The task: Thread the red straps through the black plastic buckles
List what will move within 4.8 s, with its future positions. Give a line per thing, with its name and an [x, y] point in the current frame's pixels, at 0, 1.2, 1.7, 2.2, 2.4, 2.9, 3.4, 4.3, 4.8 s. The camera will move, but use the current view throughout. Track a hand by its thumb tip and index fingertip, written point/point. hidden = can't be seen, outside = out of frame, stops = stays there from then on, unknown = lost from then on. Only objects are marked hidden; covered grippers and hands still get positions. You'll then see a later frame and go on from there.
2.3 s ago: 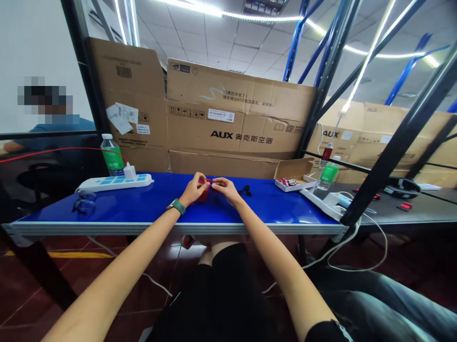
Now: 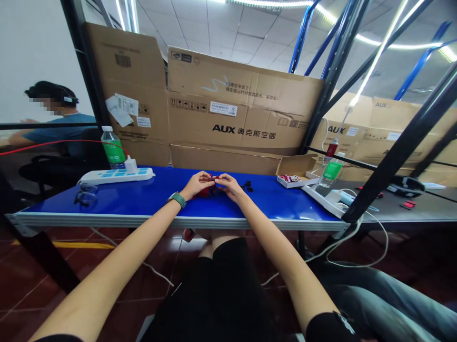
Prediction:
red strap: [206, 192] [206, 192] [206, 192] [206, 192] [206, 192] [206, 192] [206, 192] [206, 192] [216, 198]
left hand: [215, 184]/[210, 179] [213, 183]/[212, 178] [212, 178]/[213, 179] [211, 183]/[211, 183] [210, 183]/[212, 183] [213, 182]/[213, 180] [214, 184]/[213, 180] [206, 188]/[207, 190] [215, 198]/[216, 196]

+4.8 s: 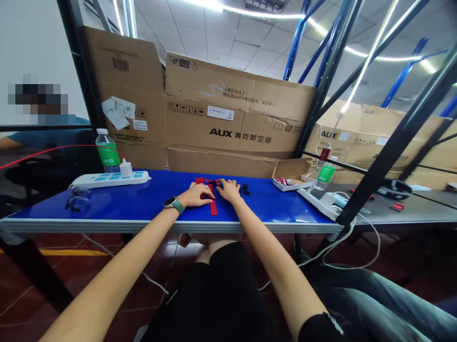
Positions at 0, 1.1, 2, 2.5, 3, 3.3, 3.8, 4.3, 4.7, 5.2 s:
red strap: [213, 202] [211, 198] [225, 196] [233, 197] [233, 197] [231, 197] [213, 200] [207, 198] [202, 190] [202, 190]
black plastic buckle: hidden hidden [196, 175] [202, 179] [205, 182] stops
left hand: [212, 201]/[213, 199] [212, 194]/[215, 190] [195, 176]/[197, 177] [201, 181]/[202, 180] [205, 183]/[206, 184] [204, 184]/[206, 186] [206, 184]/[210, 186] [204, 183]/[211, 184] [204, 181]/[208, 182] [204, 181]/[208, 182]

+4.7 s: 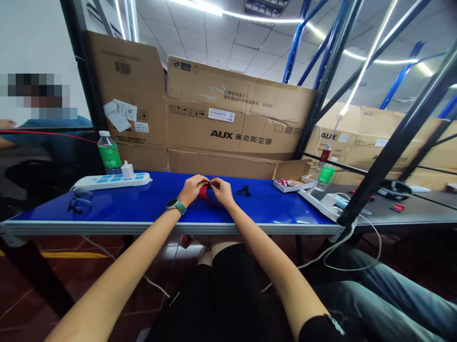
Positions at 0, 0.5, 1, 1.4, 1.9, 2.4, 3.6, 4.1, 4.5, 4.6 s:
red strap: [204, 192] [205, 191] [203, 193] [213, 205] [218, 199] stops
black plastic buckle: hidden hidden hidden hidden hidden hidden [235, 189] [216, 185] [222, 183] [223, 183]
left hand: [206, 182]/[209, 183] [206, 183]/[210, 183] [205, 183]/[206, 184] [201, 180]/[204, 180] [201, 181]/[204, 182] [199, 180]/[202, 180] [212, 198]/[213, 200] [214, 192]/[215, 183] [215, 201]/[212, 199] [215, 201]/[212, 199]
right hand: [211, 186]/[210, 184] [211, 184]/[216, 180] [210, 181]/[213, 179] [209, 186]/[211, 180] [210, 183]/[212, 184] [210, 182]/[212, 182] [235, 189]/[235, 189] [218, 188]/[217, 184] [222, 187]/[223, 181] [222, 187]/[223, 182]

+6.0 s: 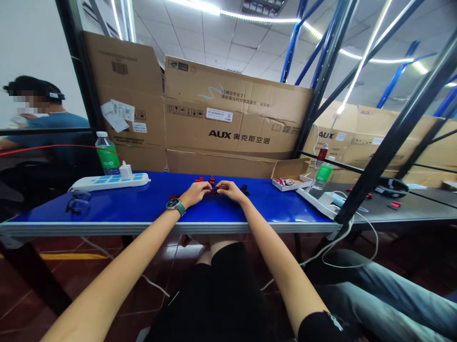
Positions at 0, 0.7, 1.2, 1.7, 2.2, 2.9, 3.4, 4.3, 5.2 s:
left hand: [209, 191]/[211, 192] [209, 192]/[212, 193] [210, 193]/[211, 192] [211, 196]/[211, 185] [211, 189]/[212, 186] [210, 186]/[209, 185] [207, 181]/[205, 184] [210, 189]/[207, 188] [214, 194]/[211, 190]
right hand: [216, 192]/[217, 188] [213, 194]/[215, 191] [213, 192]/[213, 193] [226, 187]/[226, 185] [222, 182]/[221, 182] [212, 187]/[210, 186] [212, 188]/[209, 188] [211, 189]/[212, 191] [211, 191]/[214, 183]

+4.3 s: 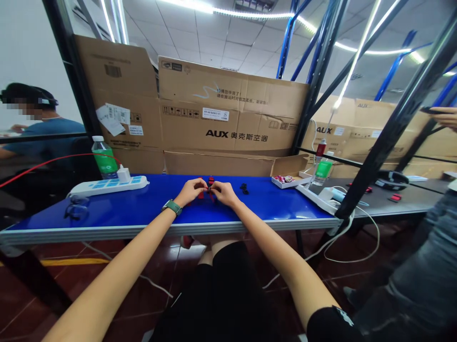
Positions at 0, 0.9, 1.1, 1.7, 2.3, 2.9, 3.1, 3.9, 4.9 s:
red strap: [210, 191] [208, 186] [210, 184] [209, 182] [209, 188] [210, 188] [210, 191] [214, 188] [224, 185]
right hand: [211, 189]/[212, 191] [210, 191]/[213, 183] [213, 185]/[213, 181] [212, 184]/[212, 183] [211, 187]/[211, 187] [212, 186]/[214, 187] [211, 187]/[212, 188] [214, 185]/[215, 184] [226, 187]/[226, 180]

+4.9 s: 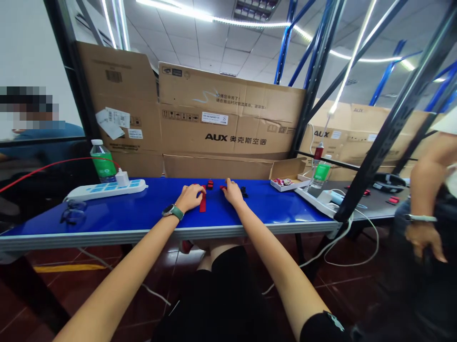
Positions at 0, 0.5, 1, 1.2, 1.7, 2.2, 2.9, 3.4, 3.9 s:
red strap: [203, 202] [206, 211] [193, 211] [193, 212] [216, 201] [211, 203] [208, 205] [225, 195] [225, 194]
black plastic buckle: hidden hidden [238, 190] [232, 185] [227, 180] [213, 188] [199, 186] [199, 187] [204, 187]
left hand: [203, 196]/[206, 196] [204, 198]/[207, 195] [203, 201]/[213, 197] [204, 201]/[214, 200] [211, 203]/[217, 202] [211, 196]/[213, 185] [199, 186]/[202, 186] [200, 187]/[201, 185] [206, 190]/[204, 189]
right hand: [225, 190]/[225, 184] [236, 190]/[236, 185] [242, 192]/[238, 188] [235, 188]/[233, 185] [228, 184]/[228, 181] [214, 191]/[216, 187] [213, 202]/[212, 198] [214, 193]/[212, 190] [211, 193]/[212, 193]

